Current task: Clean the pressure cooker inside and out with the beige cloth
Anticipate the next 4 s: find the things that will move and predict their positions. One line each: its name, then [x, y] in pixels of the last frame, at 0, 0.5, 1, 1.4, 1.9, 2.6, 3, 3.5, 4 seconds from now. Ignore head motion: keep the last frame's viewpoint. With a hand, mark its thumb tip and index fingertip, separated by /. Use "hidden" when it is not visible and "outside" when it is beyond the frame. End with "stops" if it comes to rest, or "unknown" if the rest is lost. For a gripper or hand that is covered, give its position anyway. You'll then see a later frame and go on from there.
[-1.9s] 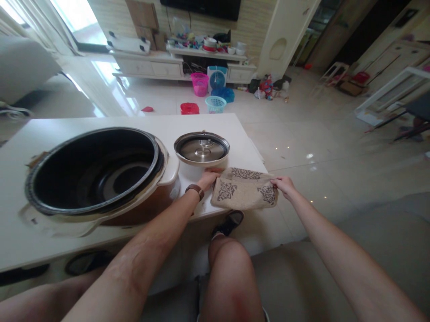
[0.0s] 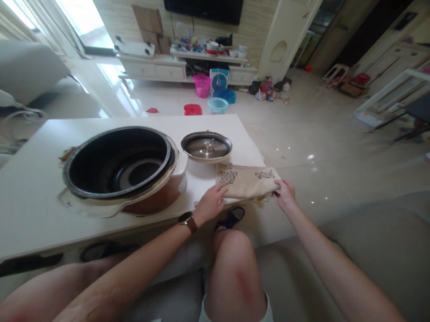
beige patterned cloth: [247, 182] [230, 176] [227, 177] [218, 199] [201, 211] [196, 153] [101, 166] [60, 136] [20, 152]
left hand: [222, 199]/[229, 191] [207, 218]/[215, 213] [204, 218]/[208, 213] [201, 198]/[209, 194] unknown
right hand: [273, 181]/[274, 184] [221, 195]/[221, 182] [231, 186]/[228, 183] [244, 192]/[233, 190] [207, 219]/[205, 198] [195, 153]/[204, 144] [93, 158]/[99, 155] [66, 105]/[87, 109] [60, 185]/[42, 154]

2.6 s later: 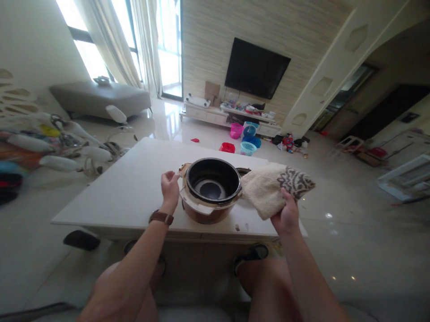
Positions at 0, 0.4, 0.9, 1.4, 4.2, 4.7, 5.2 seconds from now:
beige patterned cloth: [275, 187] [207, 179] [227, 166] [212, 169] [278, 236] [269, 230] [285, 229]
left hand: [179, 173]/[174, 172] [179, 170]/[179, 170] [199, 159]/[213, 162] [208, 163]/[224, 159] [270, 213]/[289, 211] [262, 209]/[277, 209] [263, 209]/[268, 204]
right hand: [280, 187]/[278, 183] [207, 174]/[206, 173] [237, 155]/[235, 155] [218, 187]/[215, 171] unknown

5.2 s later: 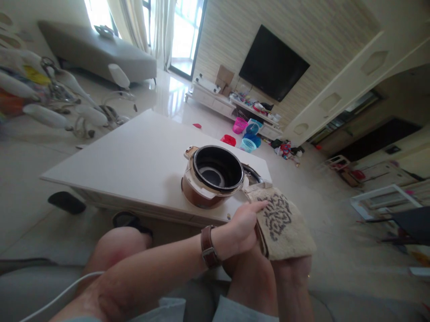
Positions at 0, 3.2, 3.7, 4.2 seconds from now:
beige patterned cloth: [282, 224] [293, 246] [291, 247] [282, 234]
left hand: [268, 203]/[273, 199] [272, 216]/[283, 194] [270, 218]/[280, 204] [270, 200]/[274, 188]

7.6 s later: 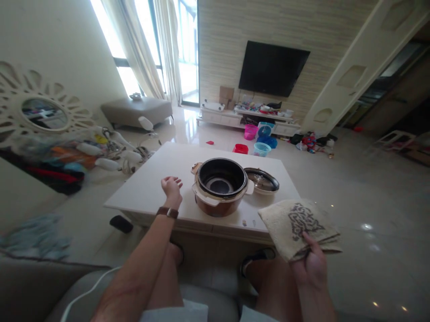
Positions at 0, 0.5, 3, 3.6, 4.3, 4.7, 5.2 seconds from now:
beige patterned cloth: [298, 228] [242, 167] [210, 181] [219, 176] [214, 176] [211, 176] [221, 175]
left hand: [175, 180]/[170, 178] [197, 168]/[198, 169] stops
right hand: [301, 230]/[301, 220] [246, 166]/[250, 161] [211, 187]/[206, 183] [217, 176]/[216, 170] unknown

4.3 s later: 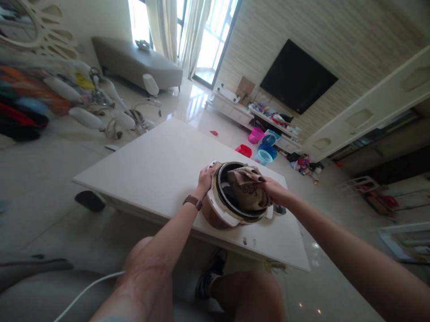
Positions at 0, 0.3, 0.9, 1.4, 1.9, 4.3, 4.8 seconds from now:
beige patterned cloth: [234, 185] [231, 184] [247, 189] [226, 181] [243, 189] [285, 240] [285, 240]

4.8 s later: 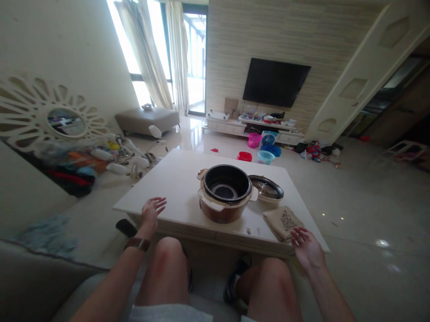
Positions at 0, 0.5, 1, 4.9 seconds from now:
black inner pot: [227, 184] [227, 185] [227, 184] [169, 183]
left hand: [161, 201]/[161, 199] [207, 173]/[204, 176] [210, 174]/[206, 177] [201, 175]/[198, 176]
right hand: [298, 231]/[300, 229] [251, 180]/[252, 187] [246, 182]/[251, 188] [280, 225]/[283, 226]

